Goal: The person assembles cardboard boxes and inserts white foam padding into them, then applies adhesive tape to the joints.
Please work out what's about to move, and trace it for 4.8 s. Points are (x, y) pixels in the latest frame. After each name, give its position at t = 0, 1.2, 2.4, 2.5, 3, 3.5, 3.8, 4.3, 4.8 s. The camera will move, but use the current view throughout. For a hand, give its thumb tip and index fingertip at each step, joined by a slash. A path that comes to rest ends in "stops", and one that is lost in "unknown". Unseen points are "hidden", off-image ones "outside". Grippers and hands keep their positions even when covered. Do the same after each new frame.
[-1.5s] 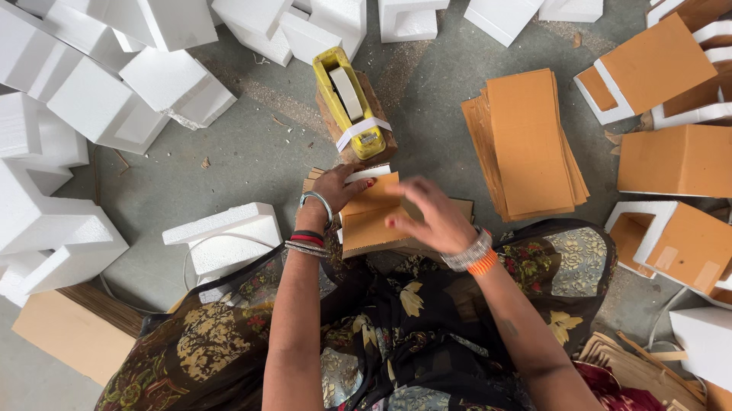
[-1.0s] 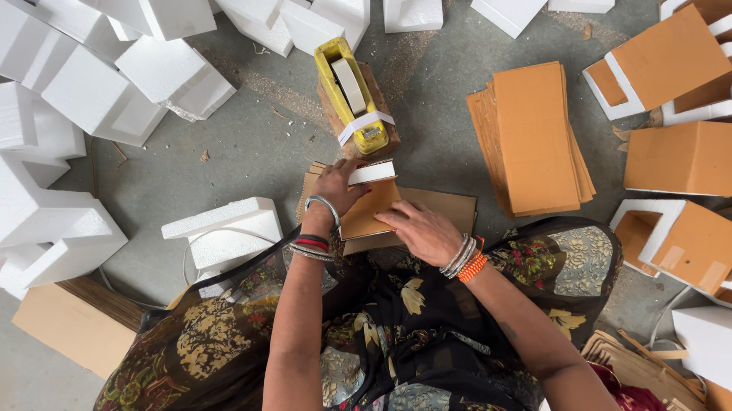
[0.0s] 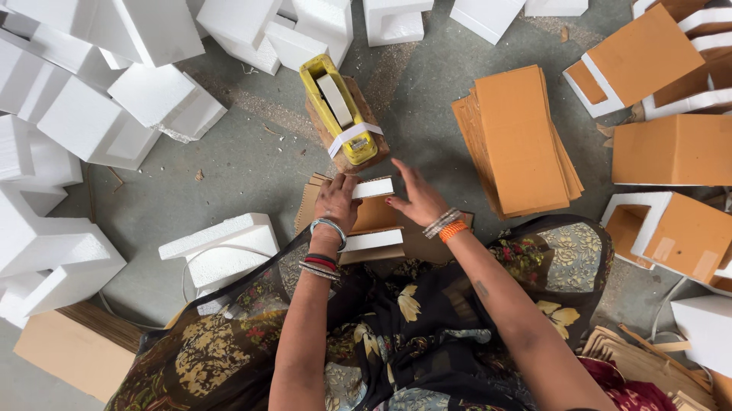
left hand: (356, 203)/(358, 180) (361, 205)/(341, 186) (357, 203)/(338, 183) (367, 191)/(346, 168) (368, 193)/(354, 177) (366, 190)/(352, 170) (364, 187)/(352, 170) (359, 189)/(349, 166) (357, 193)/(351, 172)
right hand: (384, 201)/(395, 158) (371, 204)/(382, 183) (376, 190)/(373, 168) (375, 188)/(370, 168) (358, 126)/(362, 128) (381, 199)/(380, 200) (380, 192)/(381, 189) (376, 187)/(389, 170) (363, 161)/(362, 126)

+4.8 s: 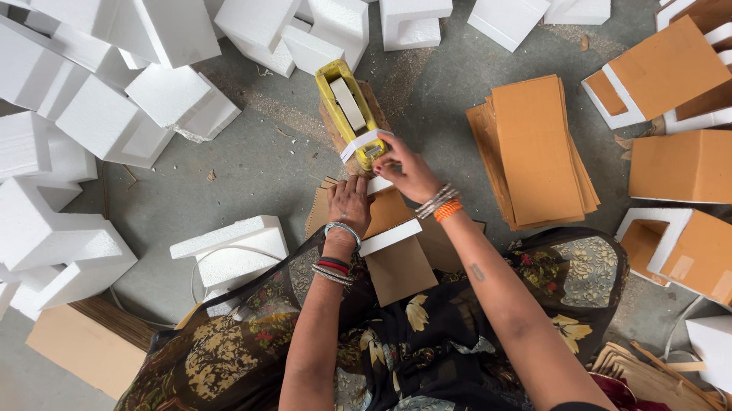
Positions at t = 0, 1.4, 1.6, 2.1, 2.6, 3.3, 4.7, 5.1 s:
U-shaped white foam piece covered with orange cardboard: (385, 213) (397, 237) (397, 231) (395, 222) (400, 212) (399, 204) (399, 209) (405, 216)
left hand: (370, 200)/(365, 178) (383, 219)/(388, 198) (385, 214)/(386, 190) (385, 208)/(380, 185) (380, 199)/(371, 180) (374, 193)/(365, 174) (382, 194)/(369, 173) (386, 202)/(377, 182)
right hand: (378, 168)/(378, 133) (400, 189)/(412, 155) (407, 201)/(406, 174) (399, 206)/(405, 184) (416, 147)/(408, 140) (385, 203)/(386, 205) (372, 174)/(380, 127) (380, 179)/(386, 128)

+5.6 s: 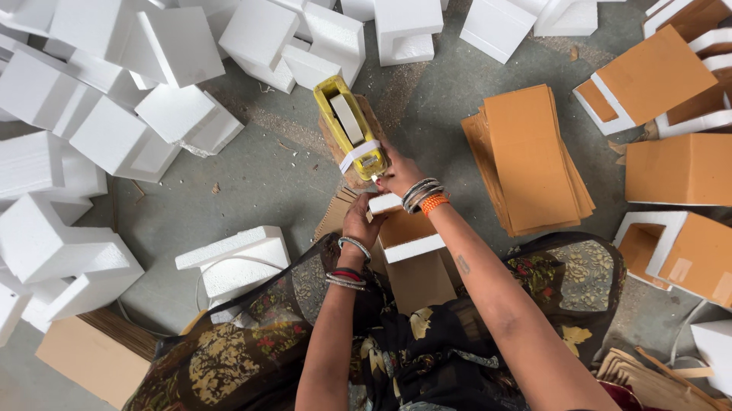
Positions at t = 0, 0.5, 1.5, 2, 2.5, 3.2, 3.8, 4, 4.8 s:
U-shaped white foam piece covered with orange cardboard: (406, 228) (408, 237) (431, 210) (415, 227) (397, 213) (391, 236) (388, 235) (384, 231) (381, 228)
left hand: (386, 215)/(377, 195) (393, 227)/(386, 201) (396, 210)/(377, 199) (393, 217)/(380, 192) (367, 222)/(352, 204) (368, 232)/(357, 214) (380, 220)/(370, 200) (383, 214)/(376, 194) (375, 212)/(367, 192)
right hand: (377, 178)/(383, 136) (382, 192)/(387, 153) (444, 204)/(450, 184) (439, 252)/(468, 211) (459, 219)/(459, 200) (376, 216)/(379, 176) (402, 227)/(412, 184) (405, 226)/(413, 193) (376, 179)/(380, 180)

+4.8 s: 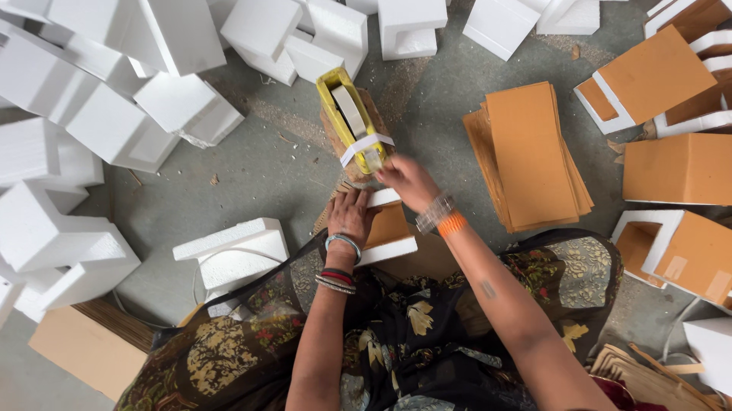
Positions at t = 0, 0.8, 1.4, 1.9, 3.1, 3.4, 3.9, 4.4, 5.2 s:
U-shaped white foam piece covered with orange cardboard: (383, 226) (388, 212) (388, 214) (387, 226) (396, 240) (395, 238) (400, 231) (402, 225) (400, 212)
left hand: (378, 210)/(369, 190) (375, 199)/(368, 176) (371, 204)/(369, 177) (372, 214)/(372, 189) (380, 231)/(386, 207) (377, 229)/(384, 205) (381, 219)/(375, 199) (385, 212)/(376, 195) (378, 206)/(372, 184)
right hand: (379, 177)/(382, 178) (391, 193)/(401, 187) (405, 185)/(401, 156) (392, 181)/(394, 147) (395, 202)/(386, 174) (394, 189)/(407, 167) (414, 213)/(412, 191) (365, 141)/(373, 148) (389, 215)/(387, 217)

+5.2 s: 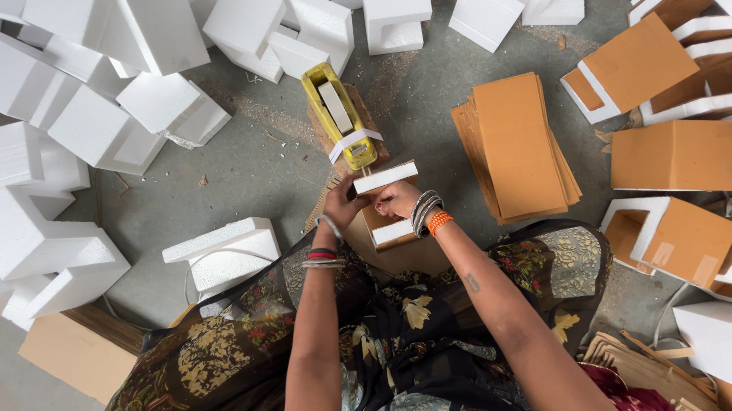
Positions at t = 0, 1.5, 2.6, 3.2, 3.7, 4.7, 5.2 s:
U-shaped white foam piece covered with orange cardboard: (391, 205) (397, 226) (401, 241) (386, 213) (389, 216) (389, 209) (394, 207)
left hand: (369, 200)/(364, 178) (381, 212)/(370, 194) (382, 227)/(378, 207) (370, 206)/(358, 185) (371, 206)/(361, 184) (368, 195)/(365, 174) (369, 198)/(366, 174)
right hand: (380, 208)/(379, 210) (370, 178)/(369, 133) (389, 230)/(395, 199) (433, 226)/(426, 204) (352, 130)/(360, 136) (380, 218)/(379, 204) (385, 204)/(382, 199)

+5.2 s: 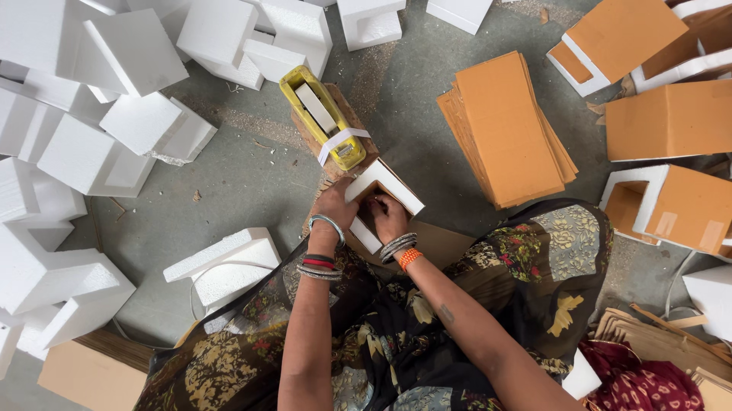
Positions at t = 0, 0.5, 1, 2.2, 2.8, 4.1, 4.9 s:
U-shaped white foam piece covered with orange cardboard: (381, 205) (381, 204) (376, 208) (403, 249) (401, 238) outside outside
left hand: (354, 200)/(350, 175) (353, 202)/(350, 179) (353, 203)/(351, 180) (384, 243)/(394, 225) (364, 243)/(369, 227) (354, 242)/(344, 217) (362, 250)/(355, 231)
right hand: (372, 203)/(370, 199) (368, 197)/(366, 198) (359, 167)/(360, 140) (402, 211)/(402, 184) (414, 216)/(408, 197) (488, 178)/(488, 165) (507, 168)/(527, 149)

